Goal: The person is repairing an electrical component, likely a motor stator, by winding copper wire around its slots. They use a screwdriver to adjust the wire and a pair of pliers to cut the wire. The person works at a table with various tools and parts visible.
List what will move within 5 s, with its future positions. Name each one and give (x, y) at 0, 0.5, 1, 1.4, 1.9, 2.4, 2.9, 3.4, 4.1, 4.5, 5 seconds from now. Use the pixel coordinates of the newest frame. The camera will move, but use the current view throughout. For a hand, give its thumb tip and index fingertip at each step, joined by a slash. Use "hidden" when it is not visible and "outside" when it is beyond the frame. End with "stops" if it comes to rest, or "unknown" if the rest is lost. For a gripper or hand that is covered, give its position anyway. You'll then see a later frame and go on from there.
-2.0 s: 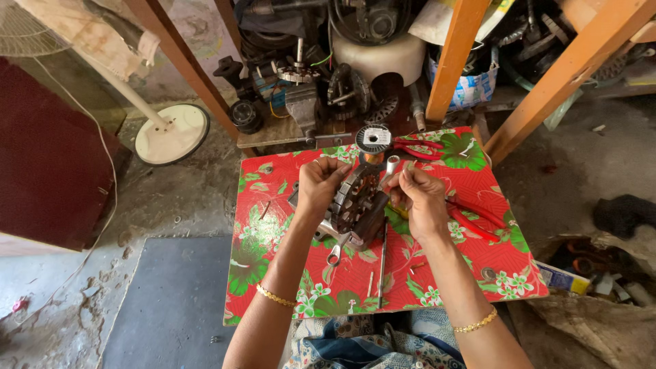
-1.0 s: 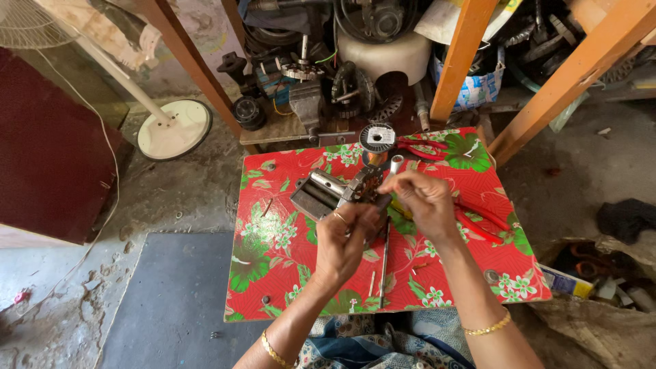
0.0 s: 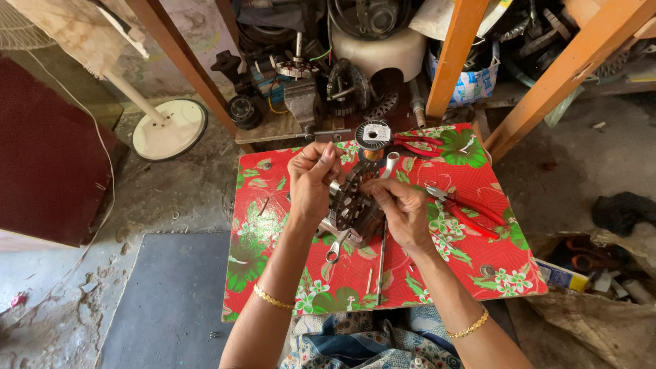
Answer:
thin copper wire: (352, 174) (360, 180) (379, 177) (393, 182) (393, 180) (422, 177) (408, 191) (438, 231) (437, 238) (407, 221) (422, 186)
left hand: (330, 147)/(339, 153) (329, 153)/(335, 159) (352, 164)/(352, 167) (343, 168)/(343, 156) (342, 167)/(340, 151) (345, 171)/(345, 153) (371, 175)/(347, 151) (412, 244)/(414, 237) (440, 262)/(438, 243) (414, 288)/(424, 276) (401, 264)/(406, 251)
right hand: (374, 190)/(366, 188) (378, 191)/(370, 196) (416, 184)/(411, 189) (435, 193)/(430, 194) (435, 198)/(433, 194) (481, 182)/(482, 180) (435, 198)/(434, 200) (464, 225)/(460, 225) (445, 234)/(449, 236) (397, 181)/(395, 187) (451, 110)/(436, 119)

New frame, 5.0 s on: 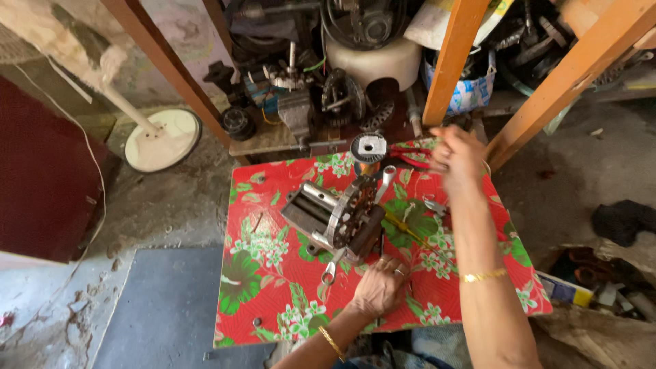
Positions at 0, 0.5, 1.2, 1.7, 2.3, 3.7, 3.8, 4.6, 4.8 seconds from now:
red-handled pliers with dark jaws: (411, 156) (411, 156) (411, 156) (411, 156) (413, 163) (433, 172) (434, 174) (433, 188) (436, 190)
thin copper wire: (421, 203) (447, 232) (475, 250) (429, 235) (417, 245) stops
right hand: (449, 125)/(435, 134) (491, 192)/(480, 201) (586, 200)/(562, 212) (450, 199)/(461, 208) (423, 168)/(422, 160) (440, 172)/(440, 171) (447, 161)/(440, 158) (417, 194)/(414, 180) (429, 192)/(422, 178)

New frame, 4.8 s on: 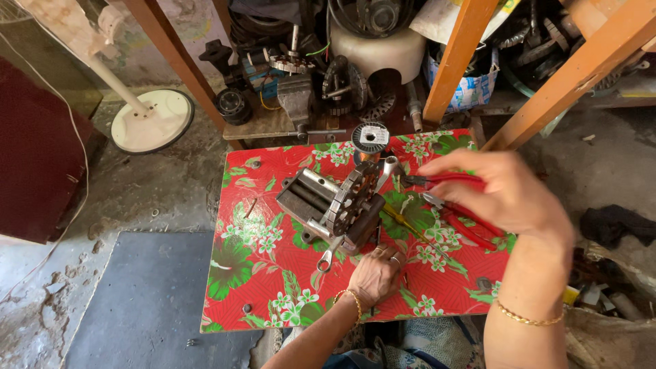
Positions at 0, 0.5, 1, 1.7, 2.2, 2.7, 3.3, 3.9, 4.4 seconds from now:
red-handled pliers with dark jaws: (443, 183) (443, 183) (436, 183) (449, 170) (450, 182) (450, 182) (450, 182) (436, 181) (440, 187)
thin copper wire: (415, 238) (415, 240) (416, 240) (412, 240) (419, 204) (405, 195) (410, 237) stops
right hand: (439, 183)/(432, 169) (449, 187)/(452, 169) (419, 184)/(425, 173) (442, 166)/(447, 157) (442, 147)/(443, 144) (417, 142)/(419, 142) (435, 140)/(435, 141) (413, 171)/(415, 164) (406, 179)/(408, 171)

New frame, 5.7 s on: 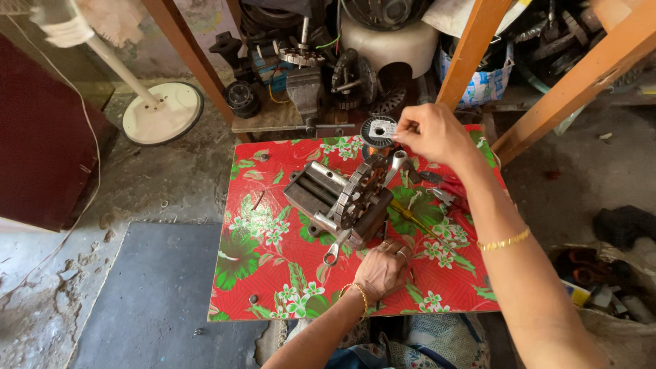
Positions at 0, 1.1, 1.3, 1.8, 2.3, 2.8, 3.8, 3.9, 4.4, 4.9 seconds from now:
red-handled pliers with dark jaws: (450, 186) (450, 186) (450, 186) (458, 183) (463, 179) (467, 191) (476, 183) stops
thin copper wire: (401, 190) (443, 183) (421, 232) (421, 232) (420, 232) (419, 230) (417, 230) (416, 230) (532, 153) (435, 248)
right hand: (398, 134)/(404, 131) (482, 140)/(489, 130) (457, 181)/(458, 170) (457, 187)/(459, 172) (472, 182)/(468, 168) (478, 206)/(478, 180) (430, 186)/(425, 152) (405, 189)/(395, 157) (599, 156)/(584, 161) (496, 263)/(493, 241)

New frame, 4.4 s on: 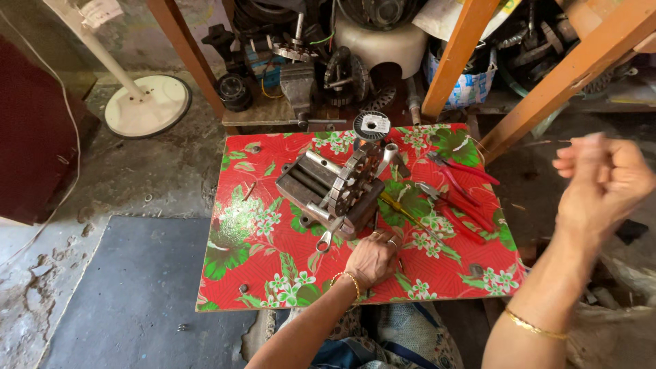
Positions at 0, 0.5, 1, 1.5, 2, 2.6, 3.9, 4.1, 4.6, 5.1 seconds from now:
thin copper wire: (518, 144) (428, 230) (379, 203) (387, 194) (393, 186) (369, 159) (385, 156) (385, 156) (381, 165) (372, 179)
left hand: (394, 256)/(398, 240) (396, 256)/(401, 238) (402, 260)/(402, 246) (395, 252)/(399, 234) (384, 200)/(384, 188) (366, 144)/(363, 145) (356, 137)/(357, 144) (357, 138)/(358, 142) (358, 141)/(355, 139) (341, 132)/(336, 129)
right hand: (577, 144)/(564, 150) (488, 233)/(485, 215) (377, 193)/(378, 184) (395, 197)/(395, 200) (396, 192)/(394, 189) (375, 175)/(372, 167) (415, 167)/(411, 167) (421, 172)/(414, 176) (411, 173)/(406, 180) (412, 186)/(407, 195)

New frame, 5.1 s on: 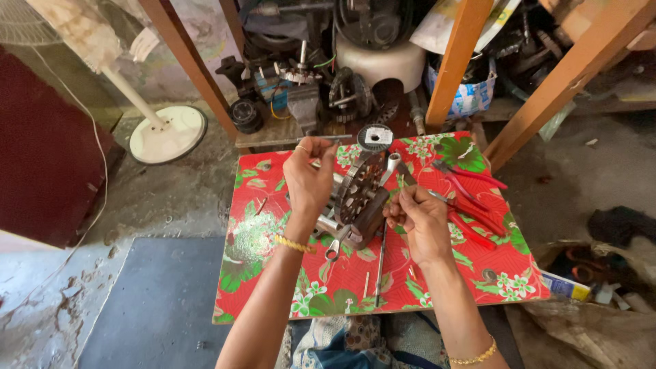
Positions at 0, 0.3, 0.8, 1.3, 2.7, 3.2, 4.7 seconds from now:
thin copper wire: (365, 188) (394, 182) (370, 171) (367, 162) (373, 169) (376, 176) (364, 180)
left hand: (334, 146)/(328, 144) (378, 203)/(391, 178) (360, 166)/(360, 167) (365, 144)/(359, 148) (352, 156)/(351, 159) (352, 154)/(351, 160) (369, 169)/(358, 150)
right hand: (403, 192)/(399, 201) (412, 184)/(402, 190) (375, 180)/(365, 178) (373, 175)/(365, 177) (391, 184)/(387, 183) (392, 187)/(392, 184) (396, 206)/(401, 196)

